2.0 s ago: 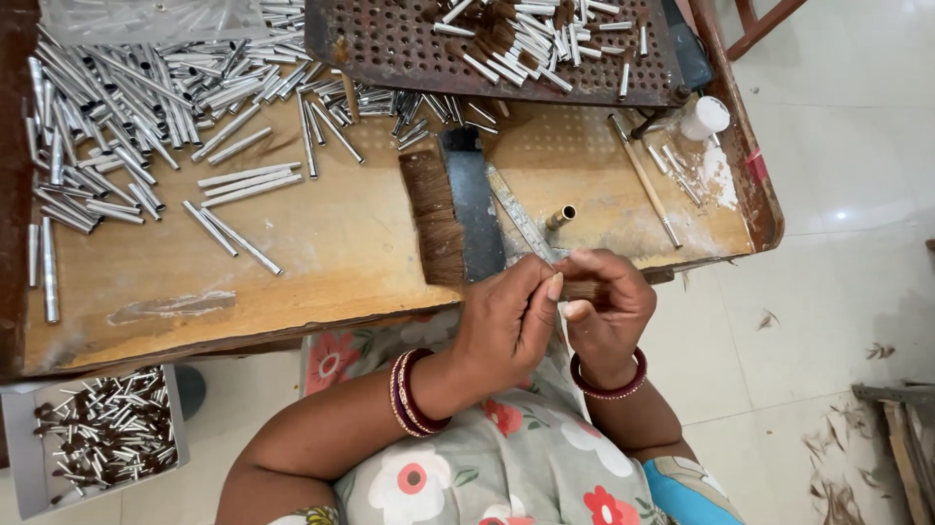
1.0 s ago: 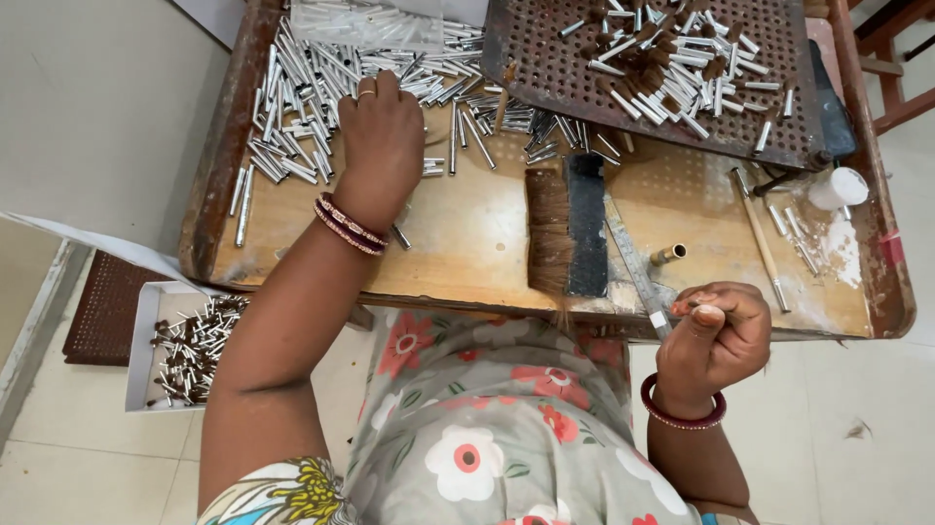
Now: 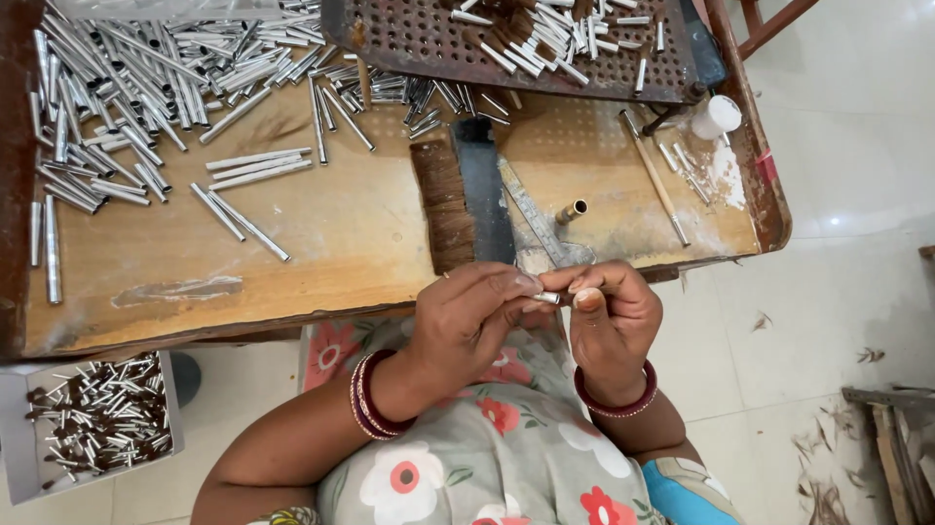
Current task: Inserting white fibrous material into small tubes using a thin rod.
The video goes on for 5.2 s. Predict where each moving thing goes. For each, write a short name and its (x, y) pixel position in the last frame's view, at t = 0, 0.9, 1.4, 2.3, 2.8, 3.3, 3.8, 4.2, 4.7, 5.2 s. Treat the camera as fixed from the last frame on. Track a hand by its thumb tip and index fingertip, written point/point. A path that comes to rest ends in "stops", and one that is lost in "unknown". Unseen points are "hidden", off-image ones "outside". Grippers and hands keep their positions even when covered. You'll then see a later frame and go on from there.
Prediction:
thin rod with wooden handle: (654, 178) (654, 178) (654, 178) (654, 178) (599, 273) (523, 278) (609, 184) stops
slim silver tube: (542, 296) (533, 300) (532, 308) (346, 166) stops
short silver ferrule: hidden hidden hidden (487, 252) (435, 228) (456, 245) (524, 292) (536, 318) (537, 316) (584, 320)
tuft of brown bristles: (567, 298) (569, 304) hidden hidden hidden hidden hidden hidden (522, 295) (555, 302)
left hand: (524, 298)/(528, 282) (514, 304)/(518, 292) (526, 317)/(522, 302) (494, 272)/(497, 260) (430, 233)/(436, 223) (453, 250)/(452, 247) (530, 309)/(518, 298) (509, 303)/(519, 300) (516, 315)/(522, 308) (546, 348)/(540, 321)
right hand: (590, 294)/(579, 288) (567, 355)/(584, 270) (560, 390)/(564, 281) (574, 232)/(591, 207) (608, 267)/(617, 263) (552, 293)/(561, 284) (538, 322)/(548, 286) (543, 335)/(549, 311) (536, 332)/(549, 313) (577, 335)/(594, 320)

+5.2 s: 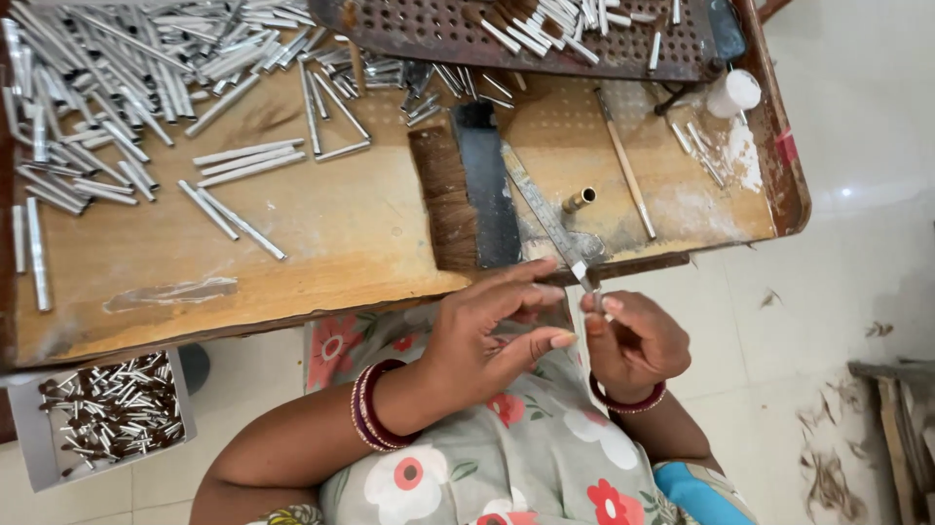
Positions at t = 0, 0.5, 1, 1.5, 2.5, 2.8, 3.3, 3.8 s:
tuft of brown bristles: (567, 285) (591, 288) (596, 288) hidden hidden hidden hidden hidden
tuft of brown bristles: hidden hidden hidden hidden hidden (456, 242) (515, 276) (542, 279)
left hand: (559, 335)/(552, 306) (550, 354)/(540, 321) (583, 318)/(579, 314) (427, 223)/(421, 189) (440, 271)/(435, 234) (454, 254)/(445, 239) (503, 273)/(492, 280) (512, 278)/(508, 286)
right hand: (590, 319)/(608, 303) (615, 318)/(611, 307) (569, 338)/(590, 345) (576, 68)/(604, 30) (463, 247)/(472, 244) (471, 239)/(480, 234) (529, 276)/(543, 270) (575, 282)/(584, 276)

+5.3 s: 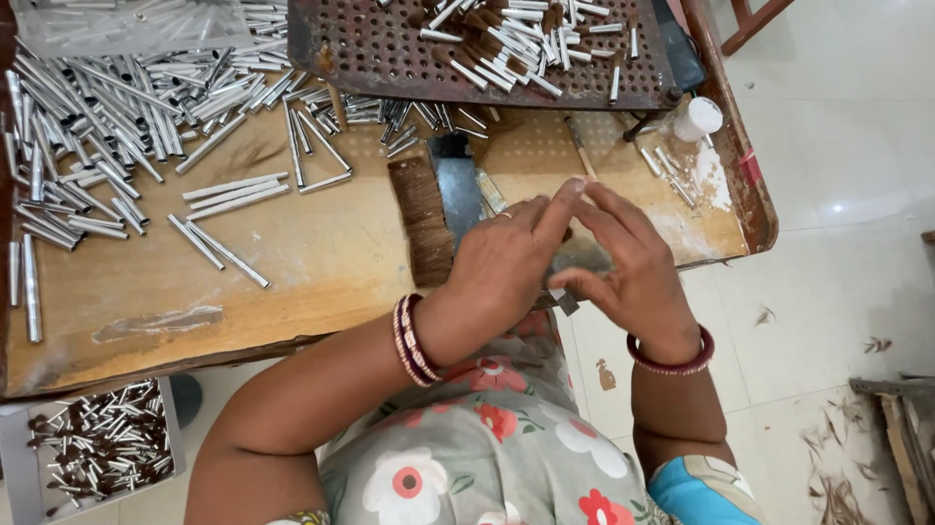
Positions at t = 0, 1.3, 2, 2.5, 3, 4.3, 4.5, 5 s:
slim silver tube: (324, 182) (324, 182) (324, 182) (324, 182) hidden (512, 313) (505, 314) (506, 322)
tuft of brown bristles: hidden hidden (566, 267) (547, 295) (578, 286) hidden hidden hidden
brass cylinder cup: hidden (571, 224) (549, 230) stops
left hand: (553, 260)/(573, 174) (386, 243)/(379, 243) (519, 277)/(516, 243) (539, 294)/(533, 303) (330, 187)/(339, 159) (498, 314)/(504, 295) (494, 314)/(502, 299) (498, 323)/(497, 305)
right hand: (558, 262)/(574, 210) (548, 234)/(573, 218) (600, 262)/(592, 255) (548, 311)/(558, 282) (591, 284)/(596, 276) (538, 314)/(546, 299) (519, 330)/(540, 288) (538, 391)/(556, 290)

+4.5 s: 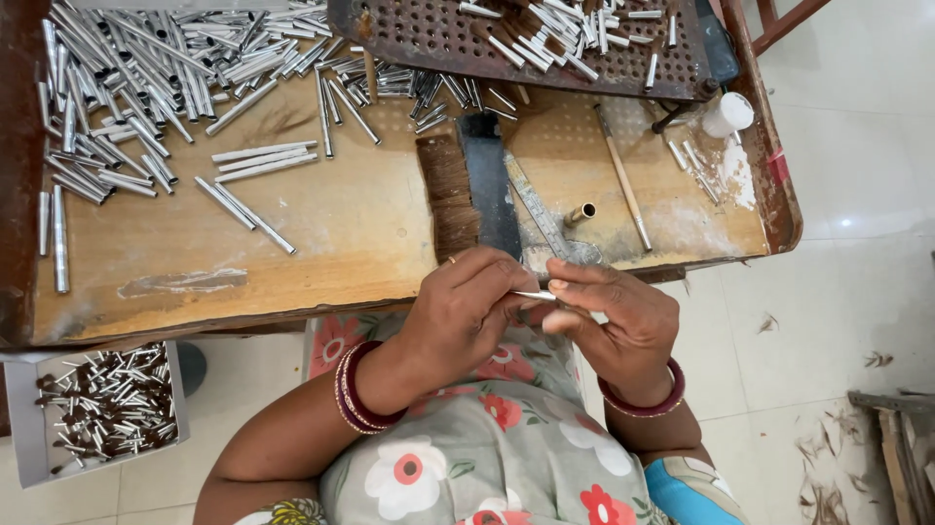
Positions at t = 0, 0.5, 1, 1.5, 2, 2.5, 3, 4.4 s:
thin rod with wooden handle: (622, 176) (622, 176) (622, 176) (622, 176) (560, 289) (539, 285) (657, 184) (657, 184)
slim silver tube: (535, 295) (535, 302) (553, 308) (348, 139) stops
short silver ferrule: hidden hidden hidden (510, 262) (460, 237) (474, 246) (537, 305) (583, 325)
left hand: (518, 298)/(529, 282) (523, 306)/(524, 288) (506, 312)/(522, 296) (511, 277)/(511, 267) (458, 242)/(459, 239) (474, 256)/(474, 251) (536, 317)/(528, 299) (566, 334)/(557, 311)
right hand: (544, 314)/(567, 273) (561, 374)/(585, 275) (570, 309)/(576, 289) (567, 254)/(574, 234) (577, 289)/(594, 282) (568, 286)/(580, 277) (539, 321)/(547, 299) (569, 331)/(589, 321)

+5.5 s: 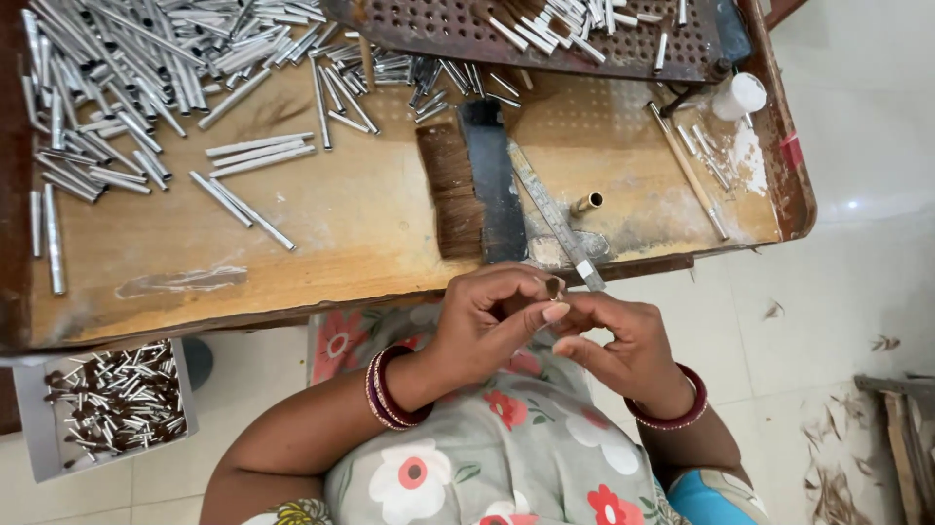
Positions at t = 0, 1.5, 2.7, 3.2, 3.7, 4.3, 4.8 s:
tuft of brown bristles: hidden hidden (524, 278) (617, 204) (612, 200) hidden hidden
brass cylinder cup: (586, 204) (586, 204) (586, 204) (586, 204) (595, 200) (607, 194) (613, 201)
left hand: (556, 309)/(544, 309) (397, 245)/(363, 180) (519, 272)/(504, 279) (541, 237)/(513, 197) (586, 211)/(618, 139) (507, 210)/(478, 165) (446, 205)/(425, 195)
right hand: (551, 349)/(556, 312) (490, 258)/(494, 243) (527, 277)/(541, 269) (640, 207)/(639, 204) (619, 191)/(619, 190) (588, 204)/(613, 174) (584, 203)/(605, 194)

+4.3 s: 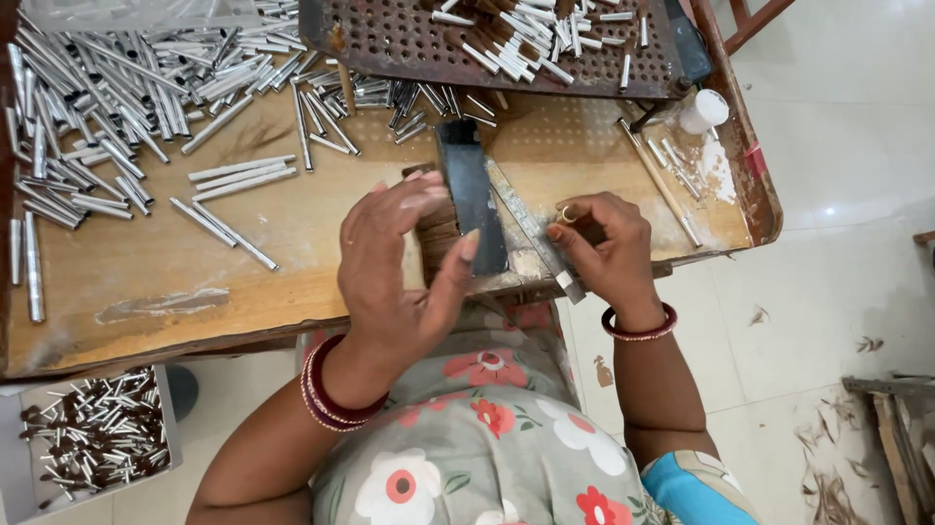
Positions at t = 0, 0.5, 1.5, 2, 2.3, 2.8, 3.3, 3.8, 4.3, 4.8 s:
tuft of brown bristles: hidden hidden (568, 212) (557, 279) (553, 287) (517, 291) (487, 294) (590, 218) (586, 212) (571, 218)
left hand: (469, 237)/(438, 198) (416, 235)/(396, 227) (468, 259)/(451, 241) (539, 276)/(539, 287) (534, 288)/(525, 292) (497, 294)/(487, 300) (455, 286)/(456, 295) (534, 243)/(513, 203) (557, 230)/(582, 168) (507, 227)/(482, 156)
right hand: (554, 227)/(575, 198) (551, 226)/(569, 217) (574, 204)/(579, 208) (586, 280)/(579, 271) (583, 297)/(574, 259) (531, 276)/(533, 274) (477, 314)/(485, 264) (609, 213)/(607, 217) (580, 219)/(579, 211) (555, 272)/(592, 191)

